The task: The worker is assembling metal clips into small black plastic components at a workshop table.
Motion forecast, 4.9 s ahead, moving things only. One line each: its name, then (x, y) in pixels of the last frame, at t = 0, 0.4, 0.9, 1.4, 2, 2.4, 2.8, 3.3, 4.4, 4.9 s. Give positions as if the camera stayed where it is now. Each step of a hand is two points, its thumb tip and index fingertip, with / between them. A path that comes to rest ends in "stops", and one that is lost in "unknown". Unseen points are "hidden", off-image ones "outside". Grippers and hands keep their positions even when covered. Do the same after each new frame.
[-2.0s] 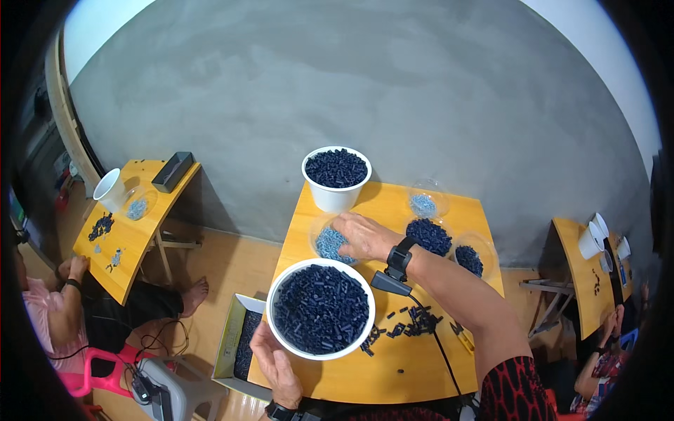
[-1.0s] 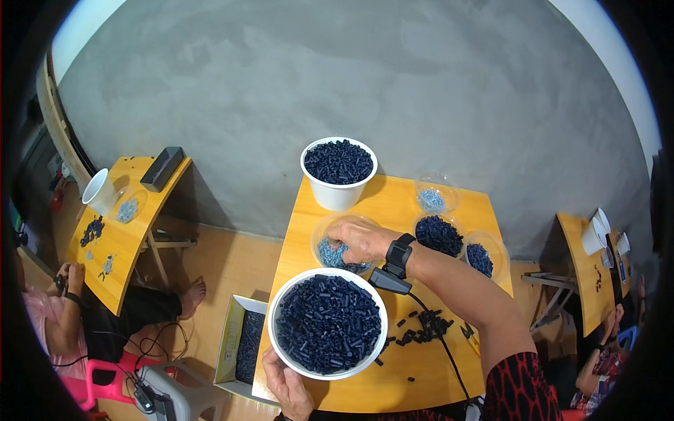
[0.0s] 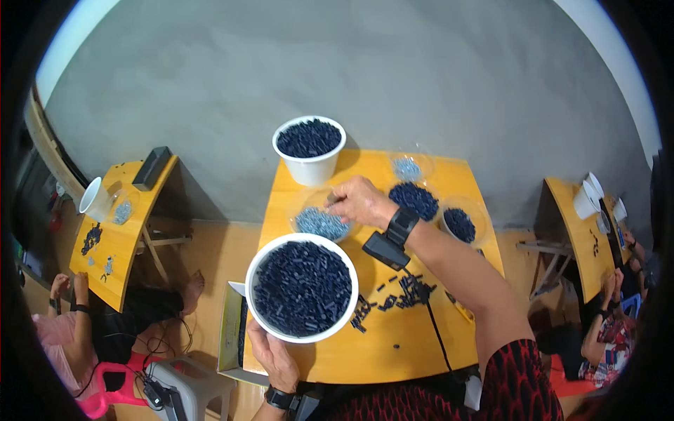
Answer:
handful of small metal clips: (331, 205) (395, 274) (420, 312) (423, 318) (423, 320) (419, 322) (419, 321) (416, 320) (424, 319) (424, 319)
left hand: (271, 329)/(268, 315) (260, 328)/(254, 311) (251, 329)/(250, 319) (361, 370)/(355, 359) (382, 352)/(390, 343) (384, 352)/(391, 345) (386, 353)/(393, 346) (386, 353)/(393, 347) (395, 365)/(406, 359) (398, 356)/(407, 349)
right hand: (331, 211)/(328, 206) (401, 281)/(396, 278) (430, 325)/(422, 314) (434, 325)/(427, 318) (438, 326)/(427, 321) (436, 326)/(423, 318) (435, 325)/(426, 319) (430, 330)/(420, 324) (448, 333)/(441, 326) (449, 323)/(442, 317)

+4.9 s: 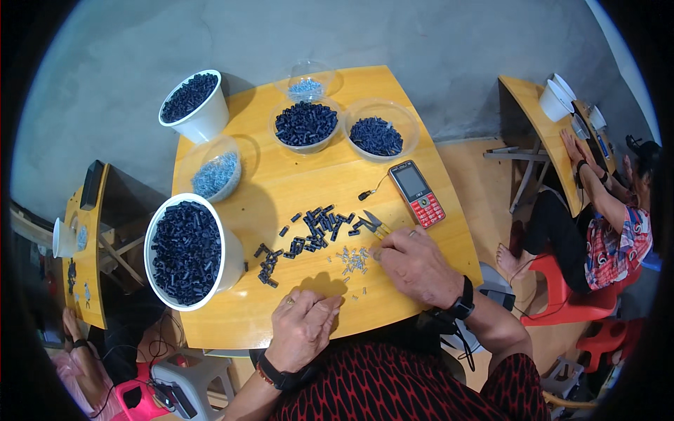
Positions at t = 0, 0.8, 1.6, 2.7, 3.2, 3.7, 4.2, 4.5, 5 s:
right hand: (387, 263)/(377, 256) (380, 258)/(369, 250) (366, 256)/(374, 253) (363, 250)/(357, 247) (363, 251)/(355, 248) (363, 255)/(359, 252) (372, 255)/(365, 254) (380, 264)/(372, 264) (408, 251)/(394, 249)

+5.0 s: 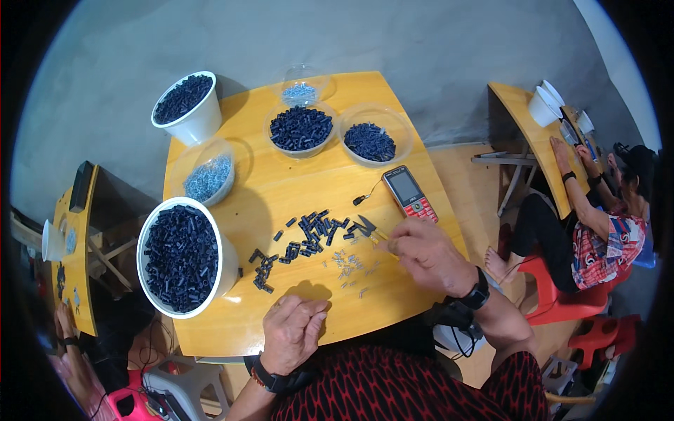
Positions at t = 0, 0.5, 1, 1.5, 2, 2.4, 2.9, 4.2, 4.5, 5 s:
left hand: (321, 313)/(324, 307) (314, 309)/(313, 307) (312, 310)/(313, 308) (306, 307)/(303, 305) (305, 307)/(293, 299) (294, 306)/(289, 297) (289, 313)/(289, 306) (292, 312)/(293, 304) (293, 313)/(292, 305) (297, 314)/(293, 309)
right hand: (402, 254)/(388, 252) (414, 254)/(416, 252) (405, 265)/(415, 260) (412, 269)/(422, 266) (384, 300)/(380, 295) (354, 303)/(344, 303) (329, 300)/(320, 298) (315, 304)/(307, 297) (305, 306)/(297, 301) (306, 310)/(298, 305)

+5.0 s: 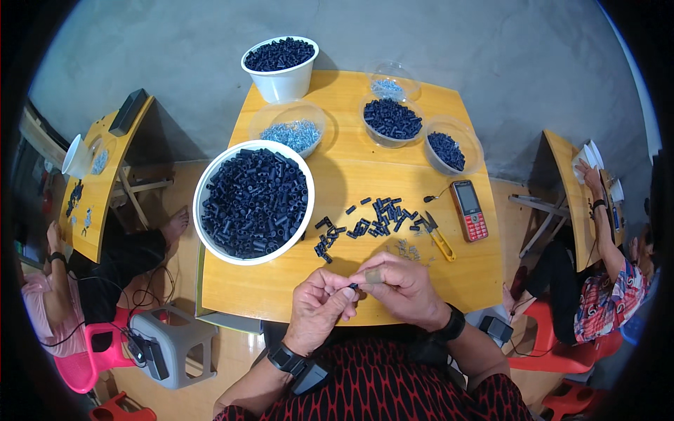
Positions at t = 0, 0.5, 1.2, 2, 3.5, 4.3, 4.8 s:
small black plastic insert: hidden hidden (364, 229) (362, 281) (358, 280) hidden hidden
right hand: (364, 286)/(358, 280) (363, 290)/(361, 287) (373, 236)/(373, 233) (368, 282)/(363, 275) (368, 286)/(363, 264) (355, 300)/(356, 280) (355, 313)/(365, 297)

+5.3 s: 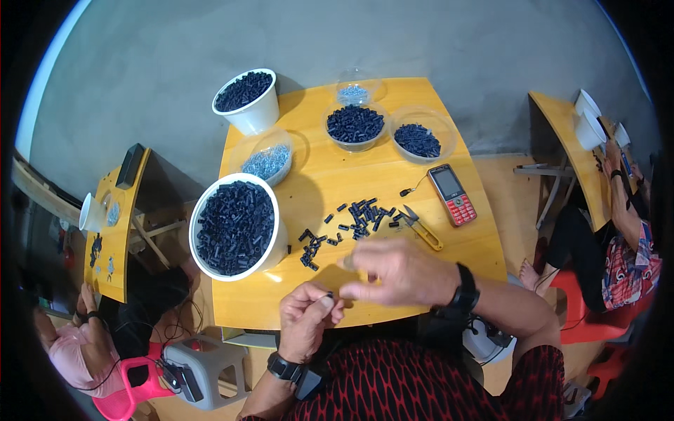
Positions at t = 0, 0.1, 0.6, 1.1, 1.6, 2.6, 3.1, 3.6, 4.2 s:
clear plastic bowl of metal clips: (264, 159) (264, 159) (269, 162) (265, 161) (278, 144) stops
small black plastic component: (330, 296) (306, 294) hidden hidden hidden hidden hidden hidden hidden
left hand: (329, 299)/(327, 301) (303, 297)/(302, 301) (174, 326)/(184, 329) (226, 334)/(227, 336) (236, 335)/(236, 337) (245, 317)/(250, 312) unknown
right hand: (349, 288)/(357, 269) (356, 233)/(372, 226) (299, 176)/(291, 161) (285, 180)/(283, 181) (285, 167)/(284, 167) (272, 199)/(270, 196) (327, 228)/(329, 224) (327, 250)/(310, 246) (306, 267)/(300, 252)

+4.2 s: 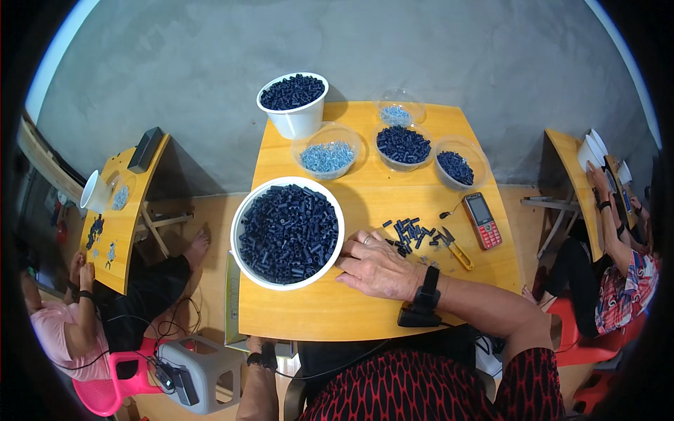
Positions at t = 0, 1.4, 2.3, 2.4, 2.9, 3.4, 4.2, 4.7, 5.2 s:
cluster of black plastic components: hidden (360, 268) (381, 262) stops
left hand: (260, 320)/(261, 320) (242, 322)/(250, 320) (231, 323)/(239, 321) (226, 323)/(234, 320) (197, 321)/(200, 317) (212, 325)/(211, 316) (362, 297)/(359, 293) (371, 288)/(373, 281) (360, 283)/(363, 275)
right hand: (342, 281)/(336, 266) (372, 298)/(353, 285) (368, 262)/(362, 251) (372, 262)/(367, 251) (367, 283)/(360, 268) (424, 243)/(423, 235) (444, 299)/(443, 295) (450, 298)/(454, 296) (448, 302)/(451, 299)

